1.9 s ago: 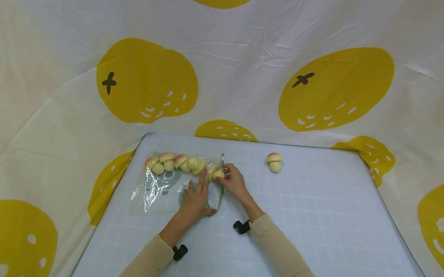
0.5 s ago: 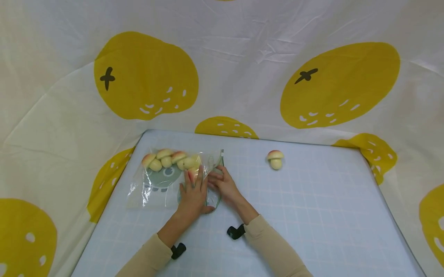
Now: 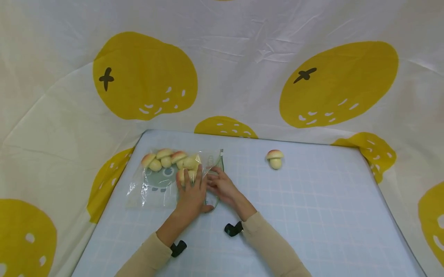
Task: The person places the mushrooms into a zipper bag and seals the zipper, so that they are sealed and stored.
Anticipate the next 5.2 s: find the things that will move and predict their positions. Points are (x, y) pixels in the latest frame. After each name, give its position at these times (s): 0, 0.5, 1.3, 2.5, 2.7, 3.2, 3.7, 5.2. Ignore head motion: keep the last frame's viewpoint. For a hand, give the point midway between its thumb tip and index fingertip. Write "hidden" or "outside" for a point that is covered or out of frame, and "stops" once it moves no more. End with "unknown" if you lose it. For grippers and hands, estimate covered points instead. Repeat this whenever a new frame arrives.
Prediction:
cream mushroom with reddish cap: (275, 158) (275, 158) (275, 158) (274, 158) (275, 159) (275, 159) (275, 158) (263, 159)
right hand: (206, 176) (210, 175) (240, 169) (278, 160) (282, 159) (286, 156) (280, 155) (266, 158)

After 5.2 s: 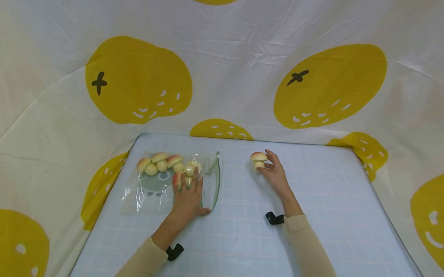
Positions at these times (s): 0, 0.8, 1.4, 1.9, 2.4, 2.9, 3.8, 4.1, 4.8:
cream mushroom with reddish cap: (259, 161) (238, 166) (218, 177) (213, 180) (208, 181) (202, 181) (189, 179) (186, 178) (189, 182)
right hand: (262, 160) (239, 166) (218, 177) (217, 177) (216, 179) (213, 181) (201, 177) (199, 171) (213, 176)

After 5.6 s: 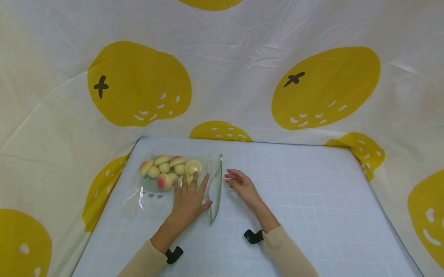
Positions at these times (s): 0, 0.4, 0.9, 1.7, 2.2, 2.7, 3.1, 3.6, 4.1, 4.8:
left hand: (209, 191) (206, 190) (204, 187) (203, 173) (209, 153) (214, 152) (216, 156) (216, 157) (215, 155) (214, 154)
right hand: (226, 177) (229, 177) (233, 178) (238, 177) (235, 172) (228, 166) (225, 160) (223, 160) (219, 160) (218, 159)

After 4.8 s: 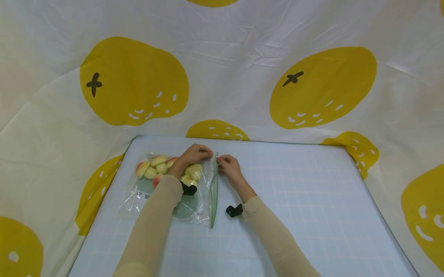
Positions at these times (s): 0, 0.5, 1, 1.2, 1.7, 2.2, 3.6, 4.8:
right hand: (216, 159) (216, 161) (215, 164) (215, 165) (214, 168) (214, 172) (214, 185) (216, 200)

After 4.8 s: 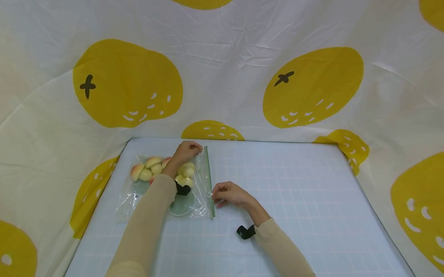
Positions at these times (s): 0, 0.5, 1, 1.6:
right hand: (211, 199) (214, 208) (216, 215) (215, 220)

